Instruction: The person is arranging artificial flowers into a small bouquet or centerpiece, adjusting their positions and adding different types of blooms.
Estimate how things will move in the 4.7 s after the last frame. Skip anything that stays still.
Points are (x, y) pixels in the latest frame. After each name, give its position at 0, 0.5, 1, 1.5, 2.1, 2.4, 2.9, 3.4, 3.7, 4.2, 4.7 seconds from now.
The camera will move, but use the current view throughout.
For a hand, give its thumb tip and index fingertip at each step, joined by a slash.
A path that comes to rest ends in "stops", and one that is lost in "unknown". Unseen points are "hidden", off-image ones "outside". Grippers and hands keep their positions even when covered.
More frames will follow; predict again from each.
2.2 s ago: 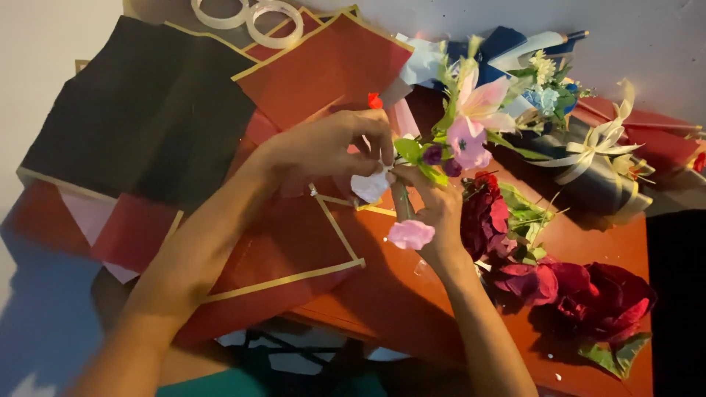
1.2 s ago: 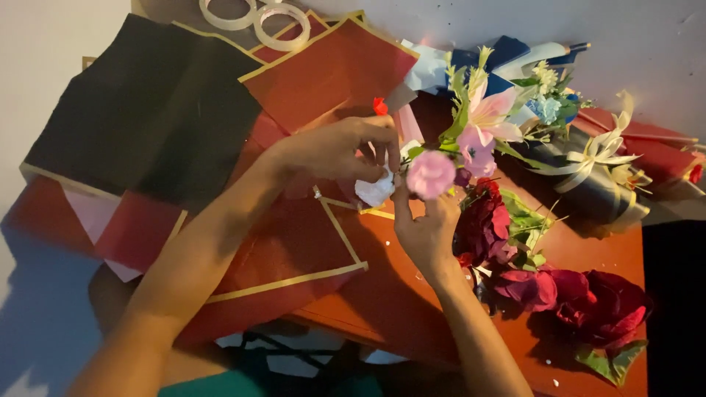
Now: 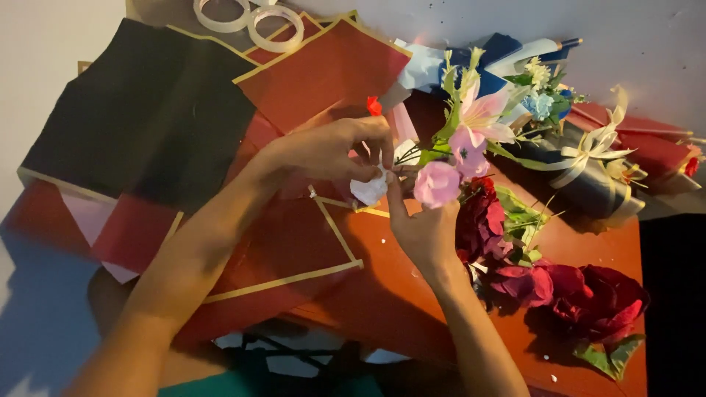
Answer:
flower arrangement in white foam block: (446, 143) (444, 151) (456, 141) (435, 171) (450, 148) (446, 155) (438, 159) (443, 162) (438, 156) (435, 163) (438, 163)
pink blossom on thin stem: (437, 183) (363, 210) (430, 171) (392, 118) (424, 97) (414, 120) (397, 112) (436, 118) (423, 107) (424, 120) (413, 115)
left hand: (377, 177)/(394, 161) (376, 176)/(395, 160) (394, 176)/(399, 164) (388, 155)/(393, 147) (412, 147)/(418, 138) (413, 148)/(419, 141) (398, 139)/(403, 135) (413, 145)/(416, 141) (408, 143)/(410, 131) (408, 147)/(414, 142) (401, 169)/(405, 133)
right hand: (389, 177)/(394, 185) (392, 181)/(390, 178) (409, 188)/(410, 197) (406, 188)/(412, 186) (407, 193)/(404, 163) (411, 196)/(411, 163) (408, 200)/(412, 161) (399, 204)/(406, 161) (395, 205)/(405, 160) (384, 205)/(401, 157) (391, 202)/(413, 153)

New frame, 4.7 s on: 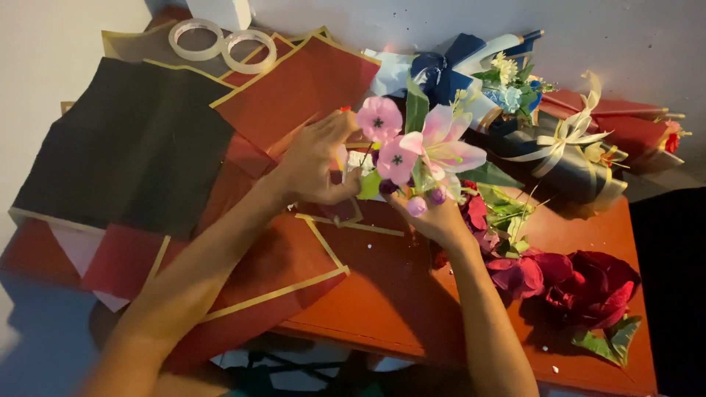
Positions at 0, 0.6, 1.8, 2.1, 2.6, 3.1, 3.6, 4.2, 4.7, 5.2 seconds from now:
flower arrangement in white foam block: (408, 163) (412, 162) (420, 136) (416, 140) (418, 146) (421, 129) (419, 157) (447, 131) (422, 116) (436, 130)
pink blossom on thin stem: (378, 119) (381, 127) (405, 85) (393, 89) (370, 97) (394, 63) (350, 108) (439, 34) (419, 37) (425, 77)
small red flower on wire stem: (345, 109) (345, 109) (345, 109) (345, 109) (345, 109) (345, 109) (393, 118) (453, 138) (481, 130) hidden
left hand: (369, 172)/(369, 137) (373, 186)/(372, 147) (381, 185)/(391, 128) (380, 184)/(389, 126) (319, 75)/(332, 76) (328, 131)/(318, 124) (374, 139)/(375, 131) (383, 119)/(390, 124) (377, 172)/(370, 128) (372, 168)/(377, 135)
right hand: (370, 206)/(386, 156) (411, 191)/(408, 181) (389, 179)/(406, 144) (392, 178)/(400, 166) (393, 176)/(402, 170) (387, 179)/(408, 177) (383, 196)/(406, 164) (410, 178)/(420, 148) (450, 160)/(451, 139) (443, 174)/(456, 169)

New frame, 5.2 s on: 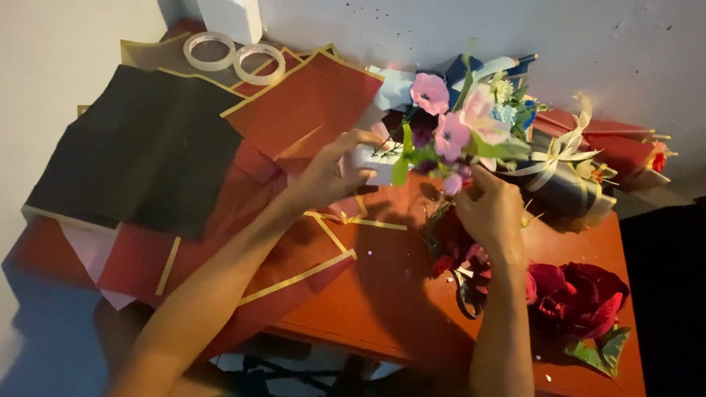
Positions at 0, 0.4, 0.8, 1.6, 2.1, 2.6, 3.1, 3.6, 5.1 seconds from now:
flower arrangement in white foam block: (439, 143) (433, 164) (418, 166) (429, 177) (420, 170) (416, 172) (431, 174) stops
pink blossom on thin stem: (430, 94) (388, 117) (350, 125) (397, 148) (363, 137) (372, 151) (393, 148) (360, 170) (401, 112)
left hand: (377, 177)/(383, 146) (385, 189)/(396, 162) (382, 177)/(379, 171) (377, 179)/(378, 181) (381, 176)/(369, 170) (377, 170)/(369, 176) (382, 180)/(381, 166) (364, 191)/(365, 177) (378, 181)/(370, 184)
right hand: (444, 185)/(456, 181) (384, 196)/(403, 164) (391, 192)/(393, 174) (404, 224)/(408, 217) (394, 199)/(387, 196) (391, 202)/(399, 176) (400, 214)/(403, 208) (403, 213)/(406, 210) (407, 220)/(412, 213)

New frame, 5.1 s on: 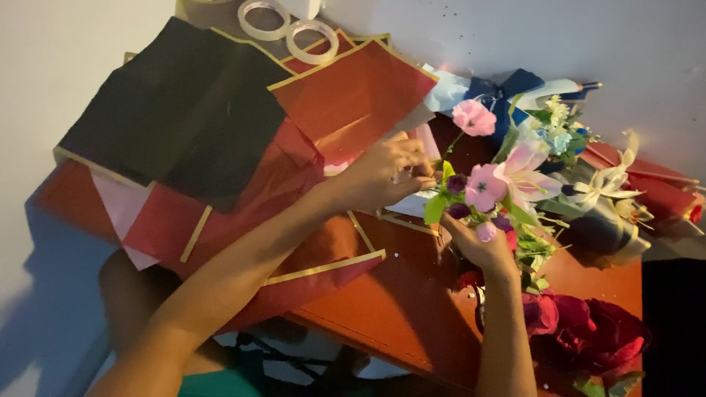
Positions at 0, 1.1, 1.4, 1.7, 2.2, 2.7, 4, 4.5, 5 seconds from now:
flower arrangement in white foam block: (483, 190) (483, 193) (485, 183) (484, 167) (486, 165) (485, 147) (497, 146) (461, 118) (495, 139)
pink blossom on thin stem: (473, 117) (480, 171) (466, 154) (478, 136) (479, 109) (464, 121) (429, 200) (421, 179) (422, 194)
dark red rose with leafy stem: (509, 239) (509, 239) (509, 239) (509, 239) (509, 239) (509, 239) (491, 166) (641, 132) outside
left hand: (434, 184)/(423, 185) (433, 183)/(431, 181) (430, 179)/(428, 177) (429, 174)/(426, 170) (434, 173)/(433, 170) (434, 201)/(442, 172) (444, 194)/(459, 173) (436, 170)/(429, 152) (447, 194)/(437, 164)
right hand: (444, 227)/(449, 220) (442, 216)/(448, 225) (434, 204)/(441, 197) (442, 191)/(456, 178) (431, 193)/(438, 191) (445, 213)/(451, 212) (591, 229)/(595, 220) (599, 200)/(604, 198) (563, 180)/(562, 171)

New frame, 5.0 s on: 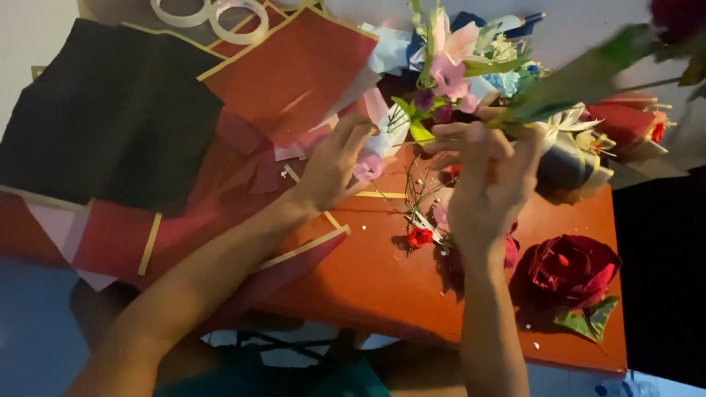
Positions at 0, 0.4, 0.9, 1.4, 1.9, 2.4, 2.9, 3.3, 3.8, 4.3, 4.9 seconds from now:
flower arrangement in white foam block: (430, 97) (419, 105) (412, 110) (417, 106) (435, 94) (451, 96) (455, 101) (444, 103) (445, 98) (425, 95) (429, 115)
dark red rose with leafy stem: (675, 22) (590, 15) outside outside outside outside (453, 3) (424, 14) (434, 17) outside (538, 79)
left hand: (394, 163)/(377, 134) (373, 165)/(383, 136) (374, 169)/(381, 140) (379, 177)/(379, 137) (378, 172)/(377, 140) (369, 170)/(382, 136) (380, 167)/(379, 143) (384, 165)/(375, 144) (378, 167)/(383, 139) (379, 166)/(368, 146) (369, 156)/(380, 138)
right hand: (483, 129)/(483, 119) (425, 127)/(430, 111) (416, 122)/(417, 106) (410, 114)/(407, 100) (402, 122)/(399, 104) (397, 127)/(403, 110) (394, 135)/(397, 120) (383, 134)/(382, 133) (388, 132)/(388, 129) (488, 95)/(487, 93) (460, 193)/(462, 192)

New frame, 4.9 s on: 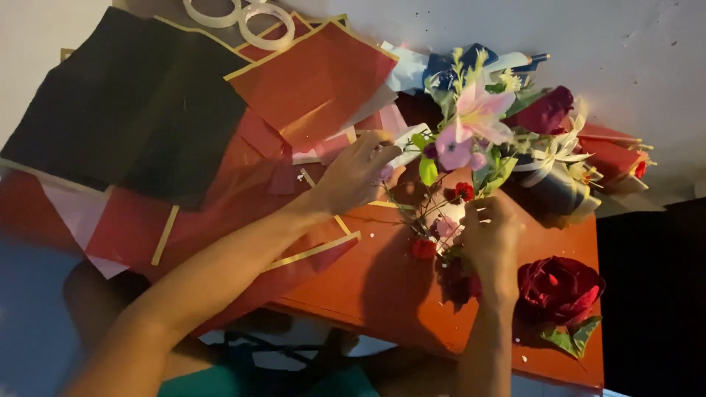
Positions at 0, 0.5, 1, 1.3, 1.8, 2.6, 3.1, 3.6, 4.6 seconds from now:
flower arrangement in white foam block: (447, 135) (448, 135) (456, 131) (441, 133) (463, 130) stops
pink blossom on thin stem: (384, 173) (382, 175) (388, 158) (481, 113) (402, 147) (442, 121) (485, 131) (481, 111) (467, 115)
dark red rose with leafy stem: (545, 112) (487, 163) (473, 164) stops
left hand: (386, 168)/(399, 152) (381, 169)/(400, 148) (395, 175)/(400, 136) (399, 173)/(395, 131) (403, 174)/(400, 143) (405, 174)/(405, 143) (400, 174)/(404, 145) stops
right hand: (469, 209)/(470, 208) (395, 223)/(403, 216) (433, 180)/(433, 171) (437, 165)/(438, 153) (416, 156)/(412, 154) (405, 150)/(406, 147) (408, 145)/(406, 147) (404, 148)/(403, 150) (406, 150)/(402, 152)

